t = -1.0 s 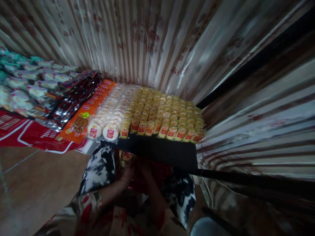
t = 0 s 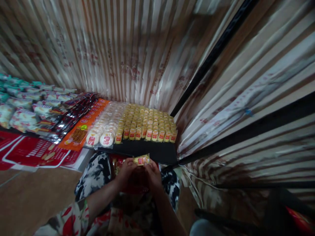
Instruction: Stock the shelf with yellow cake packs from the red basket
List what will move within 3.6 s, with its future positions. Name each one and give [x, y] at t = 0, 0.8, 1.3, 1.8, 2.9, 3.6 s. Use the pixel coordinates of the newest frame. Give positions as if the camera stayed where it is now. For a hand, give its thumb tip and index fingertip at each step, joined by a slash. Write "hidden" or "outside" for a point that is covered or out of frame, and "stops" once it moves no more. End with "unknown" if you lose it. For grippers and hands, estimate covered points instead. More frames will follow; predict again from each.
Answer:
yellow cake pack: [142, 160] [145, 141] [146, 138] [162, 143] [173, 140] [173, 141]
left hand: [139, 164]/[135, 161] [141, 151]/[146, 145] [142, 148]/[146, 140] [156, 152]/[160, 145] [168, 149]/[172, 145] [171, 148]/[173, 146]
right hand: [146, 163]/[145, 157] [148, 141]/[149, 137] [149, 138]/[149, 134] [167, 143]/[168, 140] [174, 148]/[174, 140] [172, 150]/[174, 140]

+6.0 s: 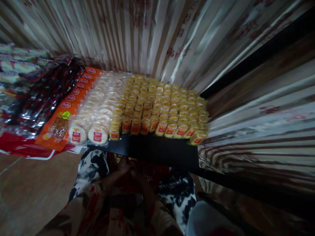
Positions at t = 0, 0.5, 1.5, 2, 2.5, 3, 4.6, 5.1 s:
yellow cake pack: hidden hidden [170, 161] [190, 139] stops
left hand: [129, 164]/[130, 160] [130, 164]/[132, 159] [172, 167]/[175, 155] [192, 144]/[197, 136] [192, 141]/[196, 132] [190, 147]/[196, 143] unknown

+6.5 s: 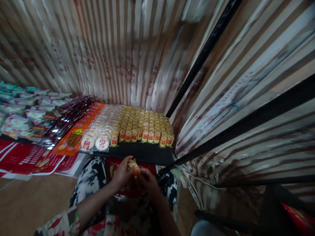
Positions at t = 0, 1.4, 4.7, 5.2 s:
yellow cake pack: [133, 167] [158, 141] stops
left hand: [132, 168]/[133, 158] [156, 142]/[159, 135] [124, 175]/[127, 169] [120, 170]/[126, 166]
right hand: [139, 174]/[138, 171] [162, 152]/[160, 143] unknown

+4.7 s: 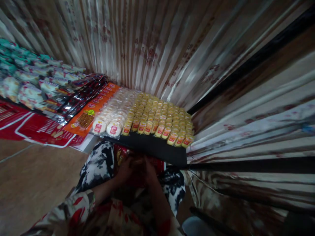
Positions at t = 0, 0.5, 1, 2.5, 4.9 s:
yellow cake pack: [139, 161] [141, 158] [149, 151] [154, 131] [154, 132]
left hand: [131, 165]/[135, 159] [130, 162]/[136, 159] [145, 152]/[151, 149] [150, 142]/[154, 135] [138, 168]/[140, 170]

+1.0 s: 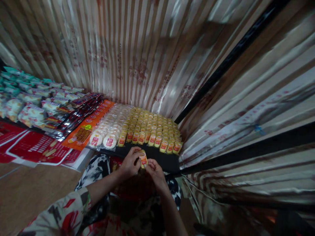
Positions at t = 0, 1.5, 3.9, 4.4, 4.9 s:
yellow cake pack: [143, 159] [147, 141] stops
left hand: [139, 159]/[144, 156] [144, 151]/[147, 144] [134, 180]/[136, 181] unknown
right hand: [144, 165]/[146, 163] [149, 144]/[150, 144] unknown

